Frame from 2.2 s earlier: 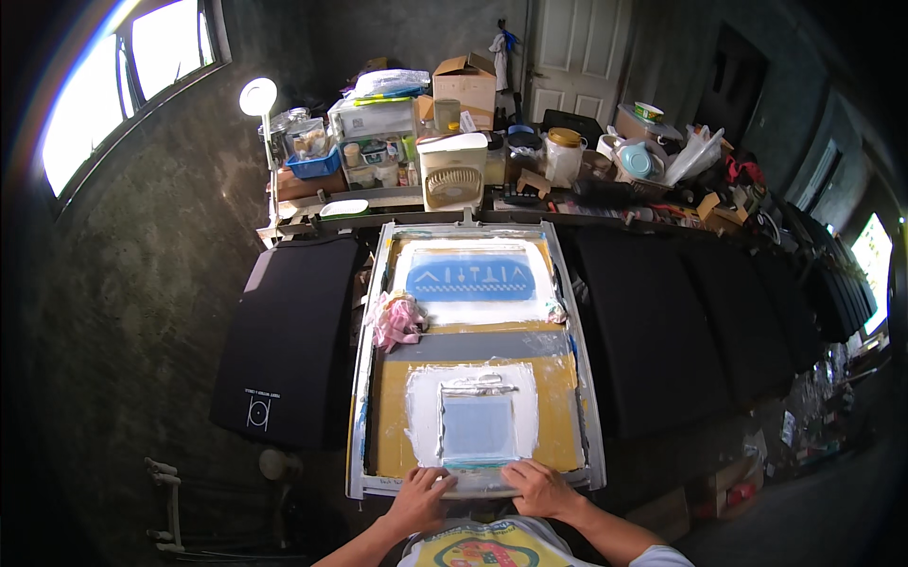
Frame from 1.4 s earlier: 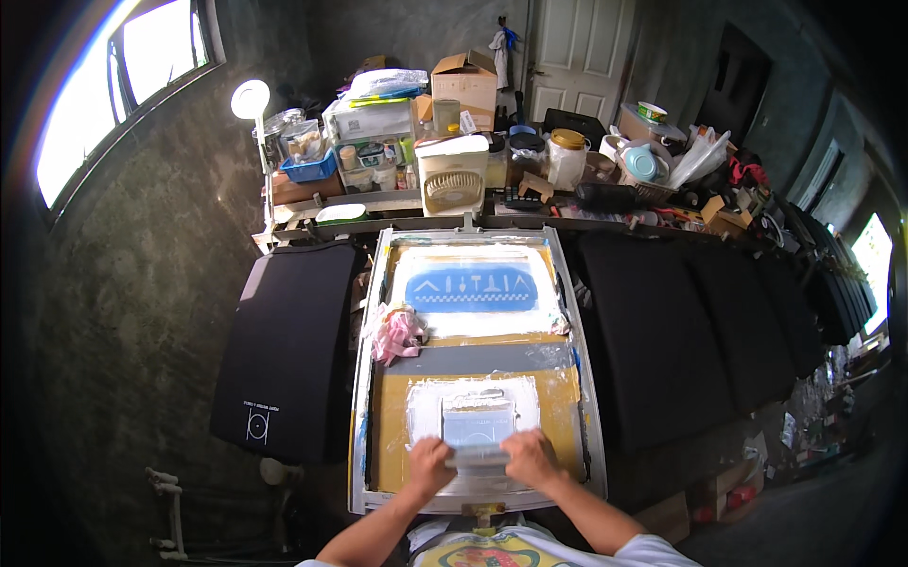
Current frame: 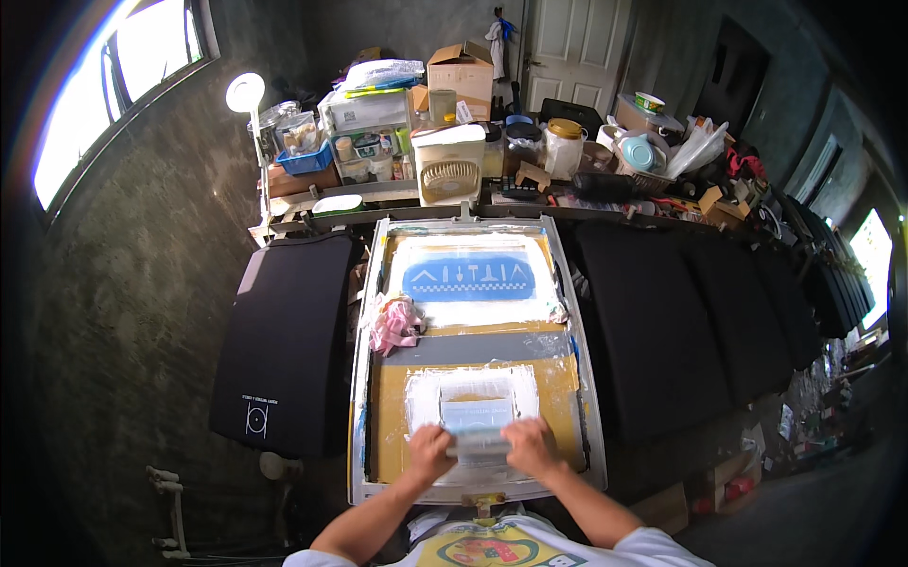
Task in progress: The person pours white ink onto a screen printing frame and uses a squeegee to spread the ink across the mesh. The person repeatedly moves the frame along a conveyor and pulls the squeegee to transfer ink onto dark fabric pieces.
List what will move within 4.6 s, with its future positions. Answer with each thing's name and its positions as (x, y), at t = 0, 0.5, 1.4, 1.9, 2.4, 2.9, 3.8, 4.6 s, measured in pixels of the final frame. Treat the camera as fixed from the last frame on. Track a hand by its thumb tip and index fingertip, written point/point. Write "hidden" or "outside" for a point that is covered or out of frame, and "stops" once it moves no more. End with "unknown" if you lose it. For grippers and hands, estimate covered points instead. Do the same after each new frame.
screen printing frame: (474, 349) (474, 349) (474, 349) (474, 349) (474, 349) (474, 349) (476, 347) (580, 329)
squeegee: (480, 444) (474, 390) (478, 463) (476, 394) (485, 482) (561, 477) stops
left hand: (449, 448)/(451, 442) (443, 402)/(445, 396) (448, 467)/(448, 461) (444, 402)/(448, 393) (448, 484)/(454, 475) (372, 486)/(369, 465) (344, 444)/(351, 462) (442, 443)/(447, 461)
right hand: (515, 440)/(504, 436) (508, 397)/(497, 394) (512, 460)/(506, 457) (510, 393)/(499, 388) (524, 476)/(514, 470) (571, 480)/(568, 454) (611, 433)/(611, 448) (695, 428)/(693, 442)

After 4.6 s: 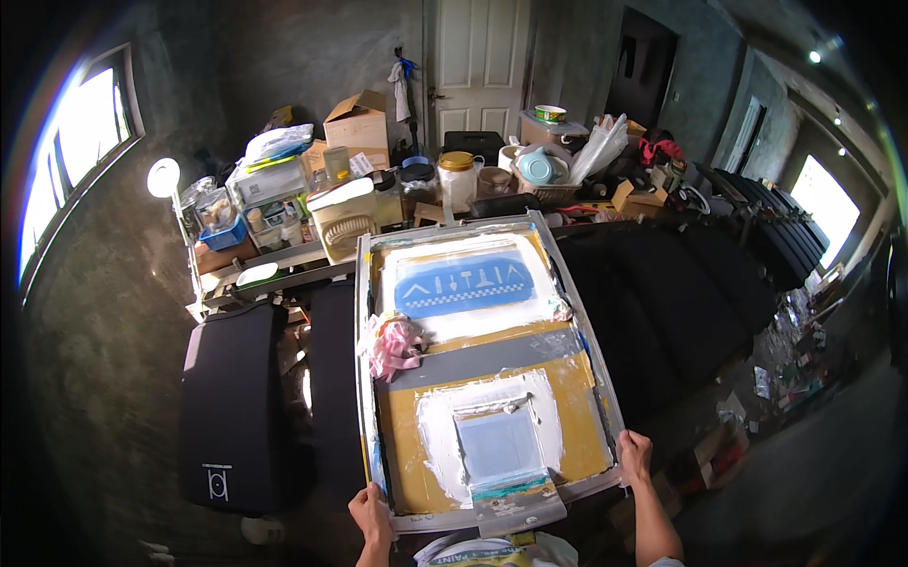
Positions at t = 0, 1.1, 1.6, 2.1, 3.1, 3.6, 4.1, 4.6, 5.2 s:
screen printing frame: (478, 361) (595, 349) (588, 342) (588, 343) (583, 345) (593, 343) stops
squeegee: (518, 506) (518, 506) (518, 506) (518, 506) (518, 506) (634, 442) (604, 363) (623, 430) (615, 415)
left hand: (374, 482)/(383, 496) (514, 465)/(514, 481) (514, 460)/(513, 477) (511, 459)/(512, 475) (512, 461)/(504, 461) (612, 475)/(619, 450) (582, 377)/(585, 370) (598, 443)/(602, 434) (592, 427)/(596, 419)
right hand: (625, 431)/(627, 444) (685, 386)/(685, 396) (681, 384)/(682, 395) (679, 384)/(680, 394) (671, 384)/(671, 386) (659, 439)/(649, 430) (626, 360)/(622, 359) (640, 415)/(639, 416) (633, 403)/(628, 404)

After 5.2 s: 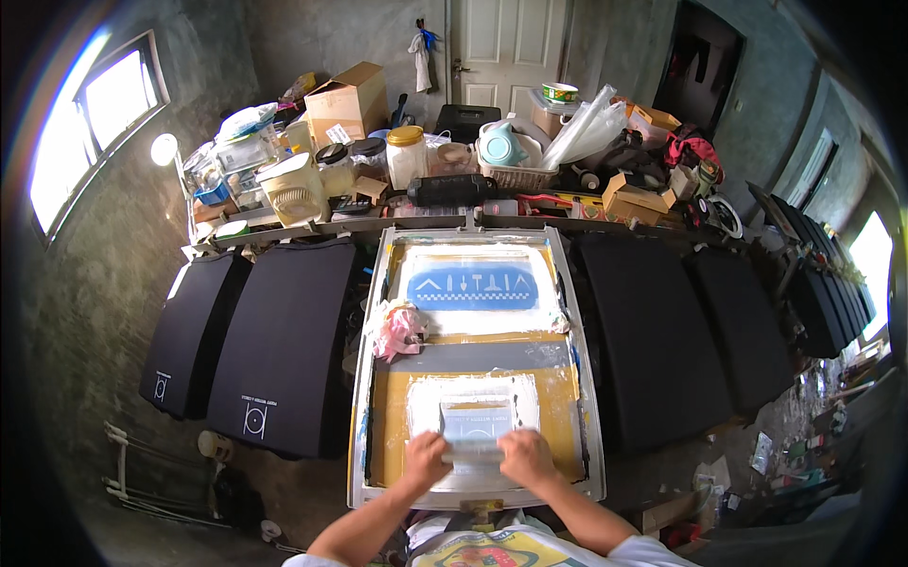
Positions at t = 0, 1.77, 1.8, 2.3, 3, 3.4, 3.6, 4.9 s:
screen printing frame: (475, 357) (475, 357) (475, 357) (475, 357) (475, 357) (475, 357) (475, 357) (505, 335)
squeegee: (475, 454) (477, 472) (477, 461) (478, 478) (477, 413) (480, 496) (691, 463) (691, 463)
left hand: (446, 456)/(446, 449) (445, 479)/(450, 470) (444, 466)/(450, 458) (448, 479)/(451, 472) (443, 427)/(449, 419) (445, 519)/(457, 500) (408, 510)/(415, 488) (357, 437)/(362, 463)
right hand: (508, 449)/(501, 448) (512, 469)/(505, 470) (512, 457)/(505, 457) (511, 472)/(506, 473) (517, 422)/(511, 422) (515, 506)/(509, 494) (545, 503)/(544, 478) (632, 446)/(633, 461)

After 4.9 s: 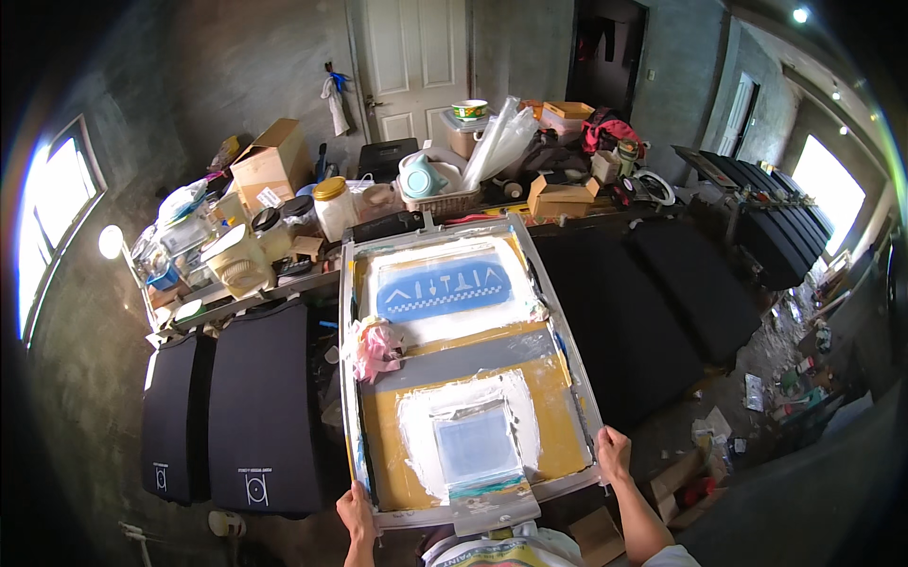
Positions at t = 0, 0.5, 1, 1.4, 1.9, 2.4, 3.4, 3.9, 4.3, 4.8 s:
screen printing frame: (460, 360) (549, 315) (623, 322) stops
squeegee: (494, 506) (494, 506) (494, 506) (494, 506) (494, 506) (494, 506) (648, 433) (632, 363) (636, 394) (623, 355)
left hand: (355, 481)/(367, 502) (439, 445)/(451, 464) (543, 455)/(549, 472) (553, 455)/(560, 473) (552, 442)/(556, 461) (554, 438)/(554, 461) (643, 452)/(642, 427) (625, 374)/(629, 366) (626, 402)/(629, 393) (613, 369)/(617, 362)
right hand: (604, 428)/(608, 441) (666, 387)/(668, 398) (709, 370)/(711, 379) (706, 369)/(707, 377) (702, 363)/(702, 370) (697, 362)/(699, 370) (686, 418)/(675, 406) (662, 356)/(659, 354) (661, 378)/(661, 379) (651, 348)/(645, 350)

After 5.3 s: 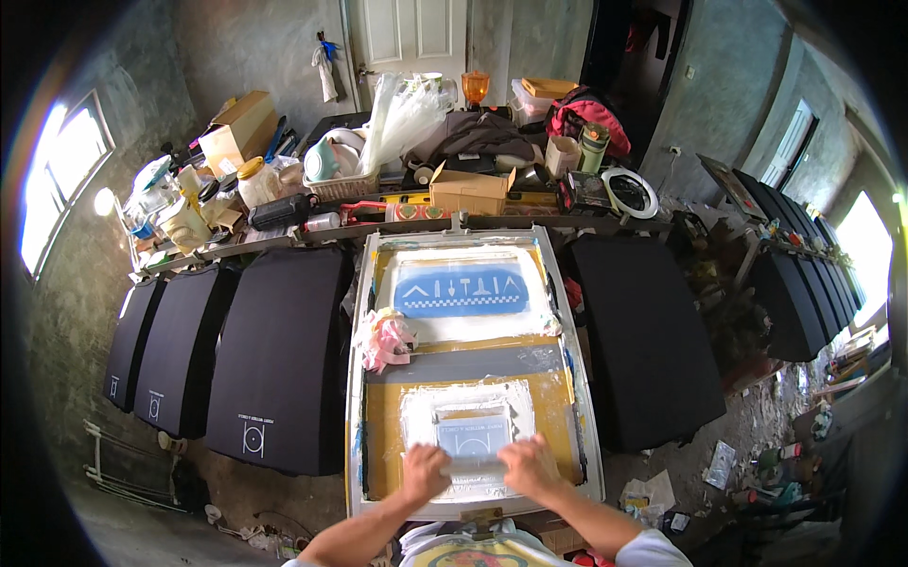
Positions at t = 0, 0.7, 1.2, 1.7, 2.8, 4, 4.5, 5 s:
screen printing frame: (467, 364) (467, 364) (467, 364) (467, 364) (483, 353) (692, 298) (683, 294) (683, 337)
squeegee: (475, 468) (478, 490) (472, 426) (477, 510) (752, 441) stops
left hand: (442, 472)/(445, 464) (446, 497)/(448, 486) (439, 439)/(443, 429) (408, 513)/(414, 497) (343, 468)/(345, 491) (555, 377)/(555, 397) (575, 389)/(580, 400) (594, 462)/(597, 476)
right hand: (512, 461)/(503, 459) (513, 485)/(510, 485) (511, 427)/(501, 426) (525, 515)/(515, 497) (627, 453)/(624, 467) (755, 418)/(750, 431) (751, 403)/(744, 407) (752, 412)/(747, 416)

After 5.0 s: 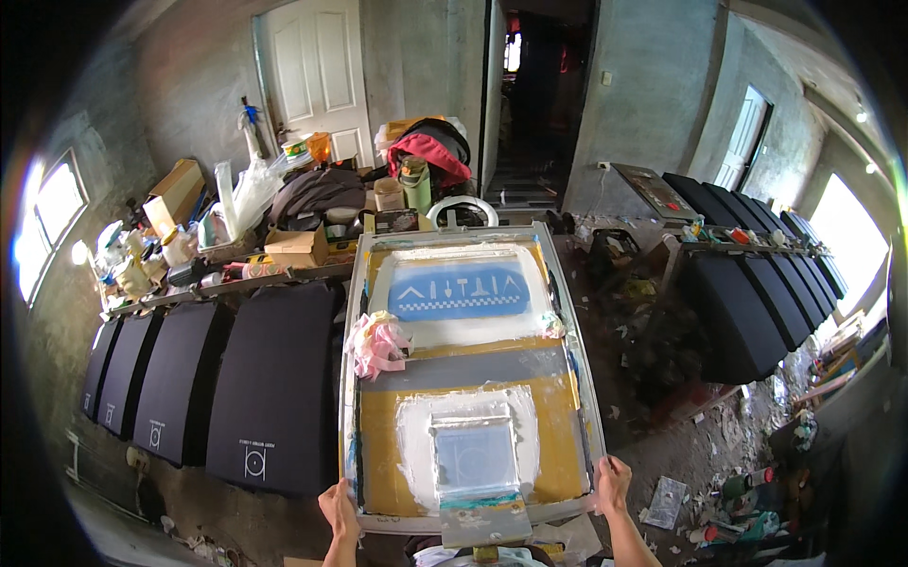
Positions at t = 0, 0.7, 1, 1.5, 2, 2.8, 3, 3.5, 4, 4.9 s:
squeegee: (485, 520) (485, 520) (485, 520) (485, 520) (485, 520) (453, 423) (453, 420) (460, 480) (462, 485) (463, 468)
left hand: (342, 479)/(350, 494) (349, 486)/(356, 498) (350, 476)/(355, 493) (355, 470)/(357, 488) (358, 471)/(355, 479) (432, 427)/(435, 421) (432, 422)/(433, 417) (439, 483)/(441, 476) (442, 492)/(443, 485) (444, 482)/(445, 473)
right hand: (602, 461)/(599, 464) (596, 456)/(593, 464) (592, 448)/(589, 455) (583, 447)/(582, 454) (568, 448)/(576, 443) (487, 423)/(486, 420) (484, 417)/(482, 415) (493, 475)/(492, 474) (496, 483)/(489, 479) (496, 457)/(491, 458)

